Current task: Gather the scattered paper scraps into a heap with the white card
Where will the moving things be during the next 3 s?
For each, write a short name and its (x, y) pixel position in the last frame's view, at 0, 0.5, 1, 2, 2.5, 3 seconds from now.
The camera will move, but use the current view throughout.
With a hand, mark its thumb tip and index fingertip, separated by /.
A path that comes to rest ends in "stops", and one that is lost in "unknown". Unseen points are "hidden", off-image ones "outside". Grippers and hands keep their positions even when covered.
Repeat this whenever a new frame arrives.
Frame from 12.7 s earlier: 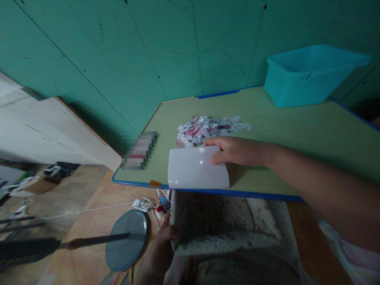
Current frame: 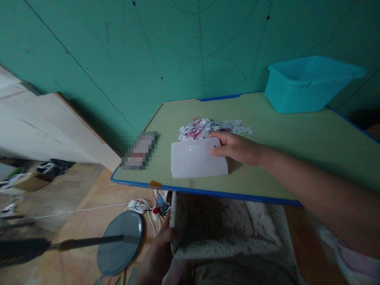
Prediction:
white plastic card: (199, 158) (199, 158) (198, 158) (206, 161) (207, 158) (205, 164)
right hand: (212, 154)/(207, 149) (211, 154)/(206, 148) (211, 154)/(206, 148) (218, 157)/(218, 153) (220, 153)/(218, 148) (218, 159)/(217, 155)

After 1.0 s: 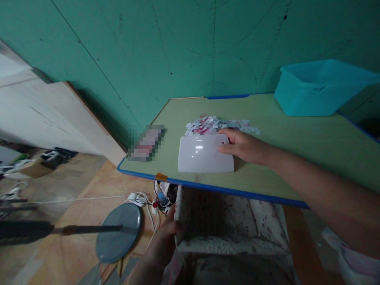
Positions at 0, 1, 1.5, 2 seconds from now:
white plastic card: (205, 154) (212, 157) (213, 155) (212, 161)
right hand: (219, 151)/(213, 144) (226, 154)/(225, 150) (227, 151)/(225, 146) (225, 156)/(224, 152)

